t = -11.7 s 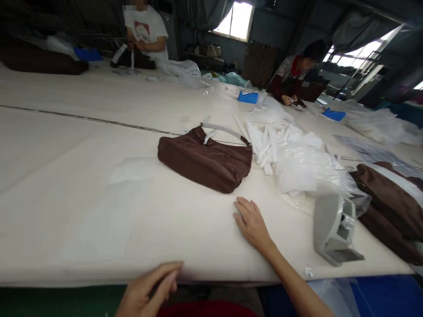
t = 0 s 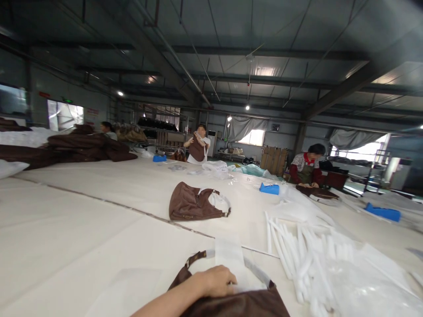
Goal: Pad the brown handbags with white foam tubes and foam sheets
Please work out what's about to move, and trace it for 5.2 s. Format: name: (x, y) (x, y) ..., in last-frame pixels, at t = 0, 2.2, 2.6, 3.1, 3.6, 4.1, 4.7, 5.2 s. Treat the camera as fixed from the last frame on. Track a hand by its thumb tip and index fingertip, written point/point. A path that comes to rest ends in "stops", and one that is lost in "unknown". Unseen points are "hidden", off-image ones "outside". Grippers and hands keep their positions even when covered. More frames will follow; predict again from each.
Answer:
brown handbag: (228, 299) outside outside outside outside outside outside outside
left hand: (235, 289)/(238, 285) outside outside outside outside outside outside outside

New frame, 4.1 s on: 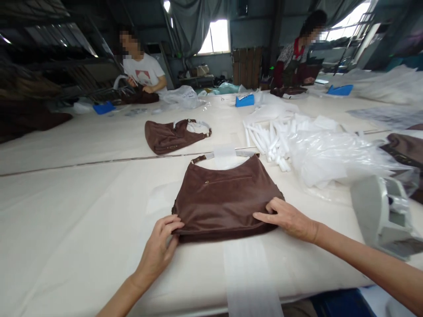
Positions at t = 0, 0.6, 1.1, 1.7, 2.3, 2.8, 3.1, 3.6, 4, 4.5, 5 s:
brown handbag: (226, 201) (225, 201) (225, 204) (203, 201) (187, 203) (203, 190) (206, 190) (203, 196) (190, 209) (190, 207) (191, 203)
small white foam sheet: hidden hidden hidden hidden hidden hidden (332, 174) (335, 196) (266, 201) (276, 194) (265, 196)
long white foam strip: (248, 273) (248, 273) (248, 273) (151, 182) (174, 156) stops
left hand: (173, 231)/(182, 226) (191, 210)/(197, 201) (220, 237)/(232, 215) (198, 189)/(204, 188) (261, 190)/(255, 197) (252, 190)/(246, 196) (251, 192)/(246, 194) (251, 193)/(246, 194) (248, 193)/(248, 193) (251, 194)/(251, 194) (254, 197)/(247, 189)
right hand: (272, 213)/(253, 217) (272, 215)/(256, 216) (285, 215)/(270, 204) (176, 276)/(181, 253) (294, 215)/(286, 216) (328, 176)/(325, 178) (343, 186)/(343, 187) (366, 204)/(360, 200) (281, 192)/(275, 190) (279, 193)/(279, 190) (260, 196)/(258, 192)

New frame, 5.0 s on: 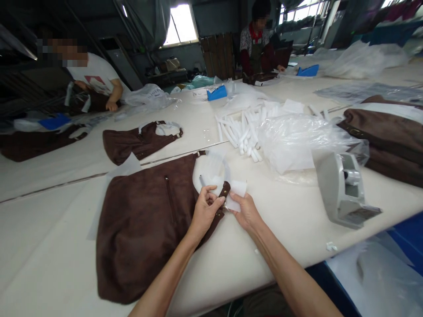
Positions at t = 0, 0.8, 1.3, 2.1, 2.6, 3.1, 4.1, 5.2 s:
brown handbag: (151, 220) (149, 222) (146, 216) (150, 213) (150, 223) (147, 218) (149, 223) (188, 188)
small white foam sheet: (235, 194) (231, 194) (222, 191) (222, 196) (221, 200) (222, 200) (225, 206) (227, 202)
left hand: (224, 198)/(218, 189) (229, 192)/(224, 189) (225, 192)/(219, 192) (222, 187)/(227, 196) (228, 192)/(228, 199) (230, 193)/(226, 201) (231, 200)/(230, 208) (228, 205)/(226, 210)
right hand: (228, 196)/(229, 190) (234, 199)/(230, 194) (228, 194)/(223, 199) (222, 196)/(221, 202) (221, 202)/(220, 204) (231, 166)/(226, 172) (225, 193)/(225, 200) (382, 188)/(378, 195)

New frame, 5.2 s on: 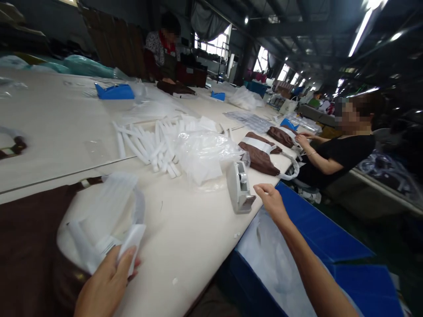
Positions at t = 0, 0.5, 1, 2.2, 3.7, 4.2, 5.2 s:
brown handbag: (33, 260) (33, 248) outside outside outside outside (4, 314)
small white foam sheet: (132, 247) (132, 244) (127, 251) (122, 259) (121, 267) (130, 268) hidden
piece of clear tape: hidden (246, 189) (246, 211) (125, 257) hidden hidden hidden
left hand: (133, 250)/(131, 259) (133, 247)/(132, 257) (132, 250)/(131, 257) (124, 257)/(129, 270) (120, 261)/(118, 245) (87, 272)/(98, 251) (73, 205)/(60, 205)
right hand: (255, 187)/(255, 191) (246, 185)/(250, 191) (246, 213)/(252, 223) (122, 257)/(140, 264) (124, 266)/(120, 272) (127, 253)/(128, 266) (108, 212)/(112, 194)

